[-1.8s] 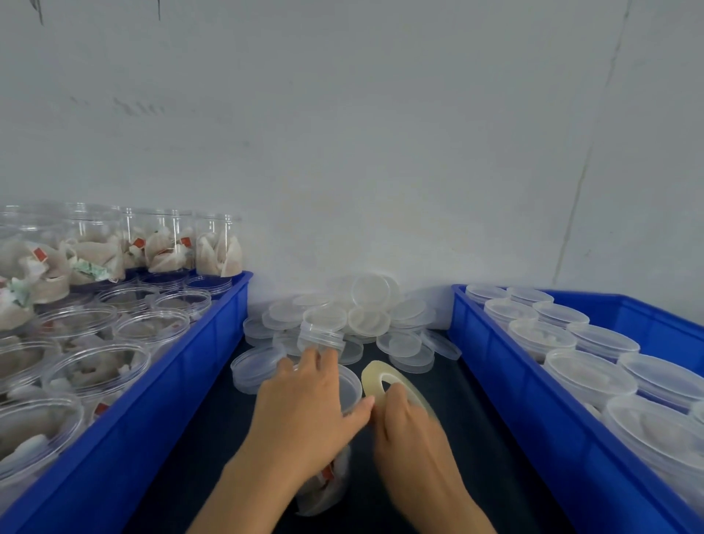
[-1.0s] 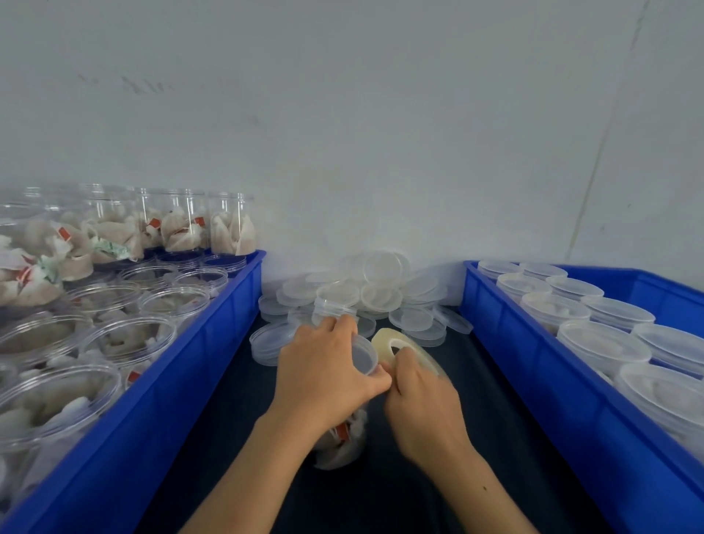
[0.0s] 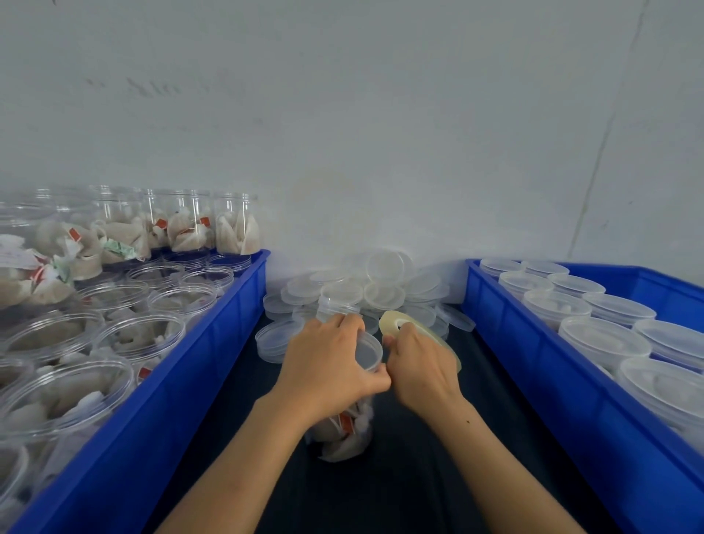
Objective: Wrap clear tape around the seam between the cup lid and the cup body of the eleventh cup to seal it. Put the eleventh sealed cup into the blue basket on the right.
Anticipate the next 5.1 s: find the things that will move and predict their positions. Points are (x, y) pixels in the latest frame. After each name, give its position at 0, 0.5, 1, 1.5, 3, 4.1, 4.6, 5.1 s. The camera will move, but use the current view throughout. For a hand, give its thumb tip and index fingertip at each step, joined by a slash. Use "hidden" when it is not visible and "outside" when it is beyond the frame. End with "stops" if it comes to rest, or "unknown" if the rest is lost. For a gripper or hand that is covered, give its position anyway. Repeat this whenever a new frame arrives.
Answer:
clear lidded cup with white bags: (345, 399) (356, 414) (359, 417) (359, 412) (367, 411) outside outside outside
roll of clear tape: (420, 342) (418, 330) (433, 393) (433, 402) (422, 404) stops
left hand: (389, 362)/(367, 326) (406, 380)/(388, 340) (414, 378)/(391, 340) (419, 372)/(391, 327) (347, 442)/(339, 360) outside outside (669, 420)/(616, 351)
right hand: (386, 331)/(398, 344) (403, 322)/(409, 335) (402, 387)/(402, 399) (397, 394)/(397, 384) (374, 405)/(407, 328) outside outside unknown

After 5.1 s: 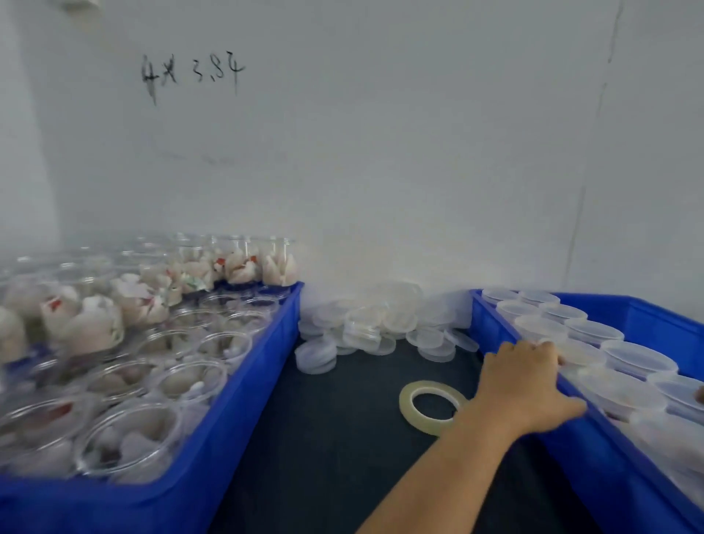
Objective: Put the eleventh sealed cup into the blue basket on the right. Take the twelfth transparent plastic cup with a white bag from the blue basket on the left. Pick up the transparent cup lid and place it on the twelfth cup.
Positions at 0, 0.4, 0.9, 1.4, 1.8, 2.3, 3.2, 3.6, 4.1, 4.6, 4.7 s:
clear plastic cup with white bags: (279, 262) (279, 262) (279, 262) (278, 261) (294, 248) (356, 308) (326, 368) (325, 369) (338, 369) (359, 378) (361, 379)
transparent cup lid: hidden hidden hidden hidden hidden hidden hidden hidden (374, 317) (379, 349) (380, 350)
left hand: (583, 400)/(555, 356) (357, 322)/(355, 325) (275, 281)/(271, 282) (272, 273)/(261, 265) (306, 264)/(279, 244) (387, 316)/(346, 303) (358, 379)/(315, 351) (355, 373)/(315, 349) (366, 380)/(329, 345) (386, 398)/(358, 348) (386, 400)/(363, 354)

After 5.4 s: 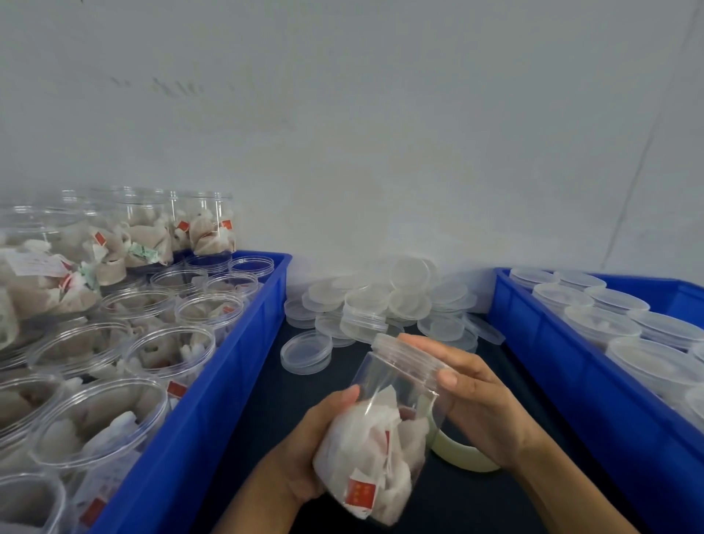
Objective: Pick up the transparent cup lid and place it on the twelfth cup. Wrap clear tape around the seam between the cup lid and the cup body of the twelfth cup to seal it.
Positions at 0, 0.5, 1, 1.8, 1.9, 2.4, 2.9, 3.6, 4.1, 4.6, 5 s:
roll of clear tape: (468, 438) (468, 438) (468, 438) (468, 438) (468, 438) (468, 438) (453, 412) (426, 392) (428, 401) (450, 420) (465, 407)
clear plastic cup with white bags: (382, 432) (396, 414) (402, 415) (389, 387) (394, 405) (382, 387) (346, 389) stops
transparent cup lid: (414, 359) (420, 356) (421, 354) (419, 350) (421, 352) (402, 343) (344, 346) stops
left hand: (379, 406)/(411, 419) (410, 414)/(401, 380) (412, 406)/(414, 380) (429, 423)/(385, 351) (426, 430)/(395, 364) (417, 408)/(374, 350) (380, 398)/(332, 356) (420, 409)/(422, 400) (400, 425)/(419, 420) (382, 416)/(414, 412) (403, 408)/(411, 399)
right hand: (426, 375)/(391, 337) (419, 364)/(392, 328) (420, 362)/(392, 329) (419, 353)/(397, 315) (418, 372)/(398, 318) (409, 355)/(417, 303) (441, 441)/(448, 436) (424, 430)/(432, 416) (417, 430)/(430, 418) (418, 416)/(422, 411) (431, 428)/(430, 435)

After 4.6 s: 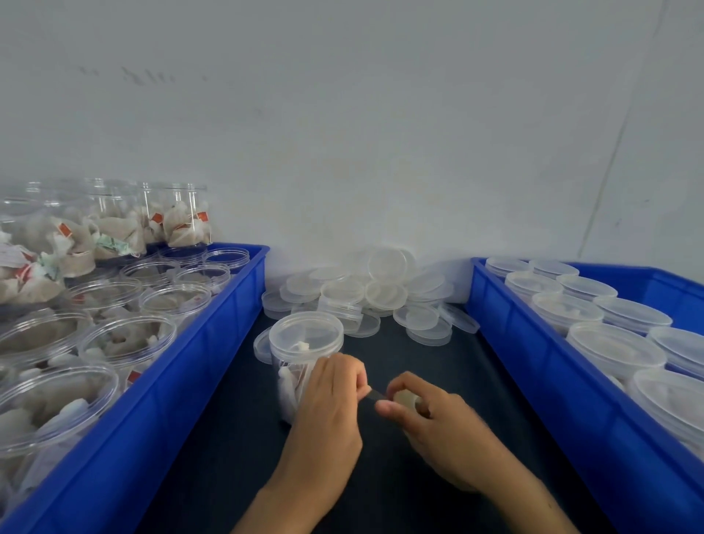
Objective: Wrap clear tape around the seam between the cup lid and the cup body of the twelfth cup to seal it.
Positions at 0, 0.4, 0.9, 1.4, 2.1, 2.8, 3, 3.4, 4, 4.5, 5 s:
roll of clear tape: (416, 405) (430, 392) (433, 361) (415, 341) (407, 346) (406, 346) (411, 348) (420, 378) (433, 420) (423, 375) (406, 363)
clear plastic cup with white bags: (306, 372) (306, 372) (306, 375) (351, 412) (350, 412) (355, 415) (353, 417) (357, 414) (340, 409) (332, 421) (346, 422)
transparent cup lid: (306, 335) (306, 335) (305, 335) (350, 348) (346, 349) (354, 352) (355, 354) (359, 350) (345, 350) (344, 358) (350, 357)
left hand: (342, 401)/(367, 395) (364, 394)/(367, 383) (356, 379)/(281, 312) (372, 398)/(342, 328) (362, 367)/(338, 338) (360, 362)/(346, 343) (359, 367)/(346, 344) (352, 356)/(336, 332) (375, 371)/(333, 321) (371, 379)/(336, 332) (348, 374)/(338, 346)
right hand: (372, 399)/(383, 396) (390, 413)/(387, 418) (390, 375)/(381, 395) (373, 358)/(370, 374) (354, 352)/(358, 370) (392, 356)/(410, 386) (390, 359)/(394, 379) (387, 351)/(369, 316) (394, 360)/(404, 413) (404, 367)/(422, 406) (392, 362)/(393, 360)

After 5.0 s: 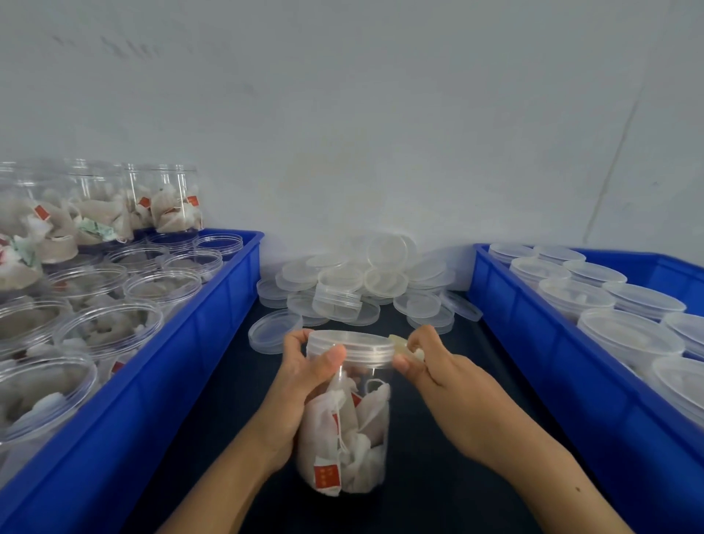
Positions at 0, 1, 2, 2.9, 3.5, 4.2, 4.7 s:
roll of clear tape: (411, 352) (407, 365) hidden hidden (425, 363) (402, 380) (407, 359)
clear plastic cup with white bags: (345, 415) (333, 404) (346, 426) (333, 403) (344, 426) (339, 404) (337, 411)
left hand: (348, 364)/(337, 334) (380, 354)/(338, 331) (371, 386)/(372, 343) (385, 379)/(325, 322) (364, 404)/(360, 341) (380, 392)/(342, 319) (364, 394)/(343, 328)
right hand: (395, 351)/(396, 349) (381, 358)/(373, 325) (407, 365)/(377, 347) (380, 363)/(363, 349) (411, 367)/(432, 393) (371, 363)/(362, 338) (389, 360)/(388, 355)

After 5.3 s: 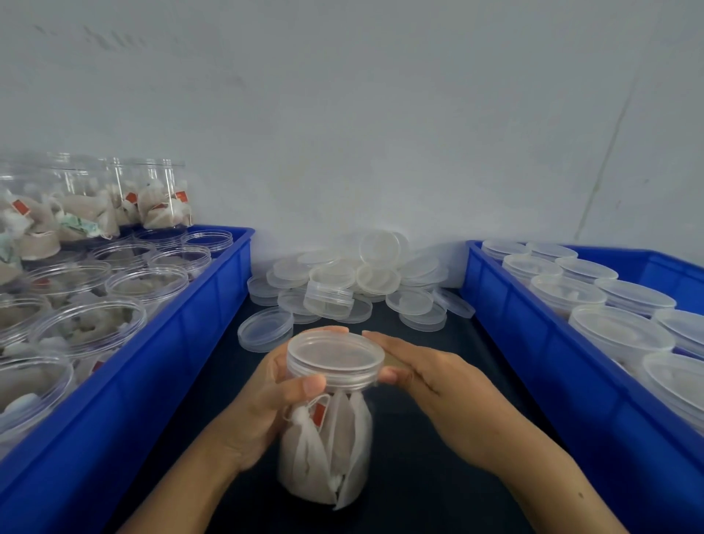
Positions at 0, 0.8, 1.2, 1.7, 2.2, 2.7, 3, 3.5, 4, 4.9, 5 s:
roll of clear tape: hidden hidden (388, 377) (386, 372) (399, 357) (390, 343) (432, 299) (425, 390) (422, 401) stops
clear plastic cup with white bags: (329, 423) (324, 412) (321, 414) (325, 413) (322, 414) (321, 414) (327, 419) (327, 422) (321, 403) (333, 400) (336, 399)
left hand: (340, 399)/(354, 336) (396, 374)/(364, 314) (386, 381)/(366, 322) (393, 374)/(359, 324) (389, 369)/(357, 324) (383, 372)/(358, 322) (389, 383)/(368, 332) (385, 381)/(364, 332) (370, 408)/(312, 298) (361, 411)/(340, 334) (362, 410)/(331, 322)
right hand: (375, 359)/(355, 322) (372, 369)/(347, 352) (367, 370)/(370, 364) (380, 379)/(388, 400) (373, 354)/(385, 388) (370, 348)/(380, 371) (429, 304)/(432, 323) (389, 383)/(403, 409) (383, 382)/(362, 359) (368, 381)/(367, 351) (354, 392)/(367, 335)

